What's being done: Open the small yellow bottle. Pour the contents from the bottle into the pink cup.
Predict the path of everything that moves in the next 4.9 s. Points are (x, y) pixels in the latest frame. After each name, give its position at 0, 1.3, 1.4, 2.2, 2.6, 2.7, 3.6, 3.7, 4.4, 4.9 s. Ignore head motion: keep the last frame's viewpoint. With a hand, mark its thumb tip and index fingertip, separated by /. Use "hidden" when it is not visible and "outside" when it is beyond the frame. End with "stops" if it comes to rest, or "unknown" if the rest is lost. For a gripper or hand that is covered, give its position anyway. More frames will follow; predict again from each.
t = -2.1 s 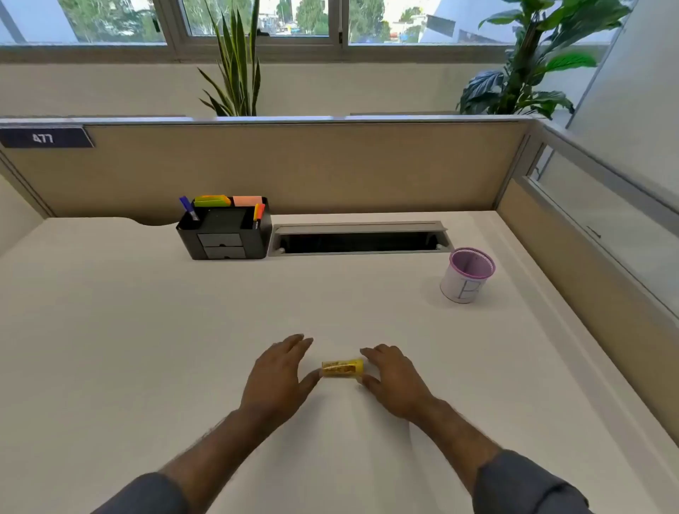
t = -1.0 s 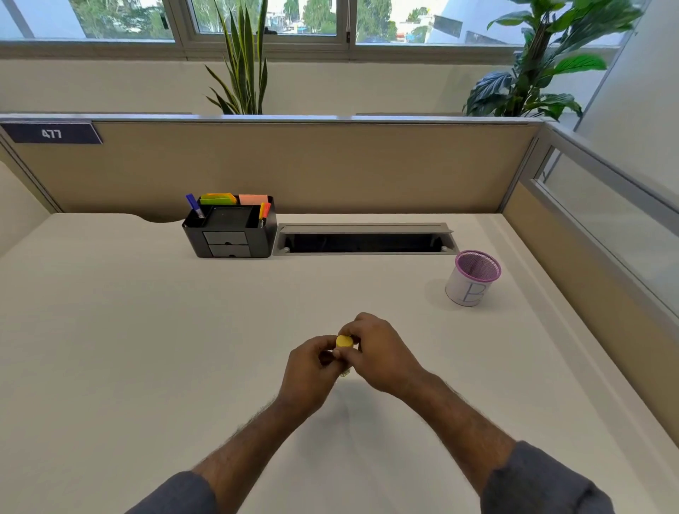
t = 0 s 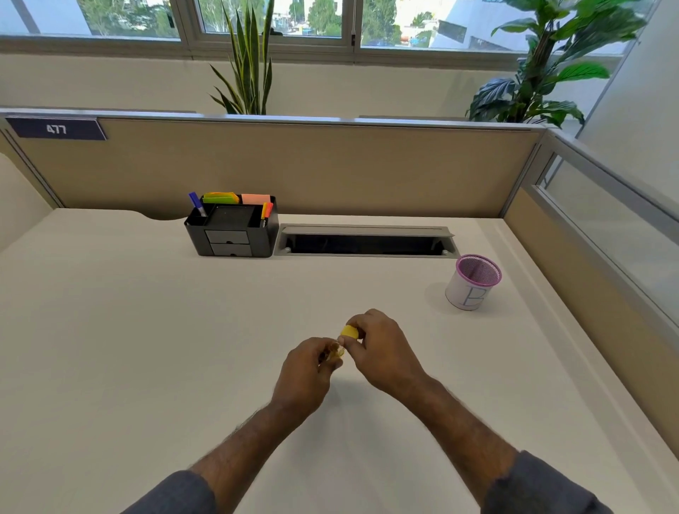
small translucent yellow bottle: (335, 354) (343, 347) (351, 342) (482, 270) (504, 262) (505, 264) (500, 259) (497, 257) (499, 261) (506, 260)
yellow bottle cap: (349, 332) (352, 371) stops
left hand: (335, 358)/(341, 350) (349, 356)/(350, 341) (359, 352)/(359, 336) (314, 344)/(305, 317) (320, 354)/(304, 323) stops
right hand: (342, 335)/(345, 333) (345, 368)/(347, 340) (350, 360)/(351, 336) (488, 283)/(484, 261) (517, 272)/(506, 256) (519, 271)/(505, 256) (519, 268)/(503, 253) (519, 267)/(502, 252) (526, 272)/(506, 257) (528, 270)/(511, 254)

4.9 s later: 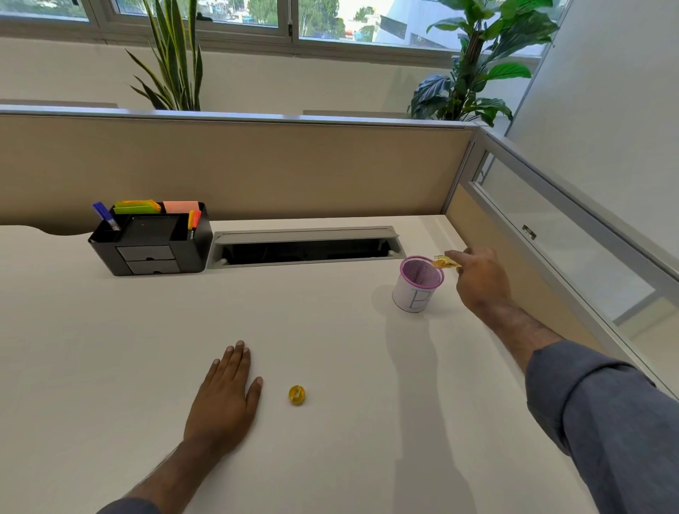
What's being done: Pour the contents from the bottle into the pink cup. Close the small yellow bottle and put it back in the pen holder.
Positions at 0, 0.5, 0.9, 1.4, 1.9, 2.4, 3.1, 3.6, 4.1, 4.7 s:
small translucent yellow bottle: (447, 262) (446, 260) (440, 260) (435, 258) (408, 264) (349, 290) (303, 282) (285, 279) (279, 286) (267, 279)
yellow bottle cap: (297, 395) (297, 395) (297, 395) (297, 395) (285, 386) (273, 345) (260, 284) (251, 289) (255, 291) (246, 281)
left hand: (255, 379)/(241, 345) (255, 379)/(241, 345) (255, 378)/(241, 345) (283, 380)/(268, 345) (301, 386)/(294, 374) (285, 354)/(277, 337) (250, 282)/(257, 259) (240, 274)/(260, 278) (246, 279)/(256, 285) (243, 284)/(246, 269)
right hand: (468, 270)/(451, 255) (471, 269)/(451, 252) (467, 264)/(446, 250) (433, 273)/(435, 255) (402, 281)/(403, 264) (353, 303)/(351, 286) (320, 283)/(309, 267) (304, 281)/(296, 262) (295, 285)/(290, 271) (280, 277)/(276, 266)

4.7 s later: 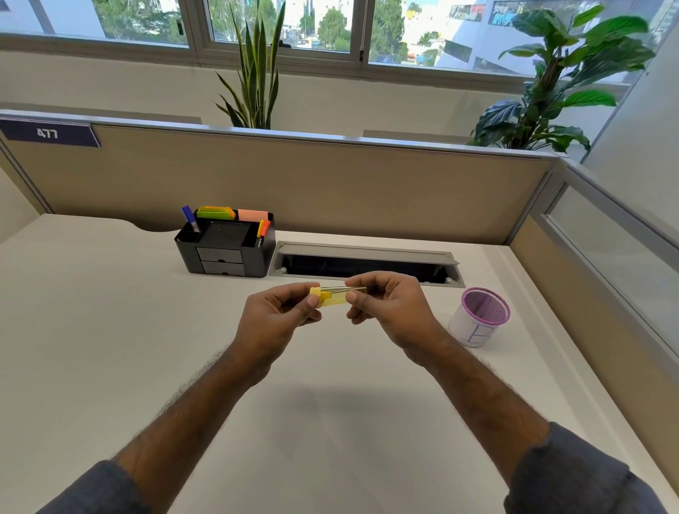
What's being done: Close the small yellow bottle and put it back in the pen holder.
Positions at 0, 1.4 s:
small translucent yellow bottle: (336, 296) (225, 240)
yellow bottle cap: (316, 295) (209, 237)
left hand: (315, 298)/(317, 283) (201, 236)/(206, 228)
right hand: (350, 295)/(346, 284) (232, 240)/(232, 234)

